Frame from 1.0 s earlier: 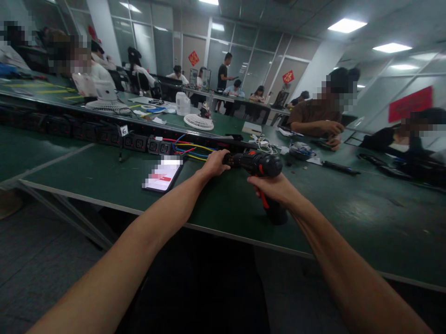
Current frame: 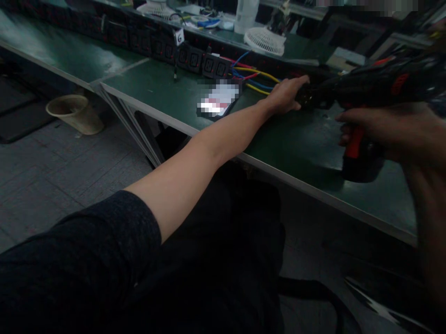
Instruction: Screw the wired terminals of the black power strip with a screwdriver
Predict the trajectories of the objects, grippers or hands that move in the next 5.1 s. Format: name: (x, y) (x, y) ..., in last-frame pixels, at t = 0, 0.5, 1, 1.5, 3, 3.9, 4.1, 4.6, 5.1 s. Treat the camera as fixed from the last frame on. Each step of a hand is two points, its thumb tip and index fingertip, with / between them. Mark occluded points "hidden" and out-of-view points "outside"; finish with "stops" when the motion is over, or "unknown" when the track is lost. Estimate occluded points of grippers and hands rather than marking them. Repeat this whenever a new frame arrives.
black and orange cordless screwdriver: (373, 97) (380, 103) (381, 106) (374, 100) (381, 104) (376, 106) (375, 104) (385, 105) (382, 105)
left hand: (300, 99)/(300, 94) (293, 110)/(306, 87) (294, 110)/(305, 90) (295, 110)/(305, 90) (297, 111)/(305, 92) stops
right hand: (334, 116)/(335, 113) (335, 122)/(342, 118) (341, 123)/(345, 110) (336, 113)/(339, 98) (337, 120)/(343, 114) (336, 120)/(342, 113) (335, 121)/(340, 112) (341, 119)/(345, 113) (338, 120)/(341, 117)

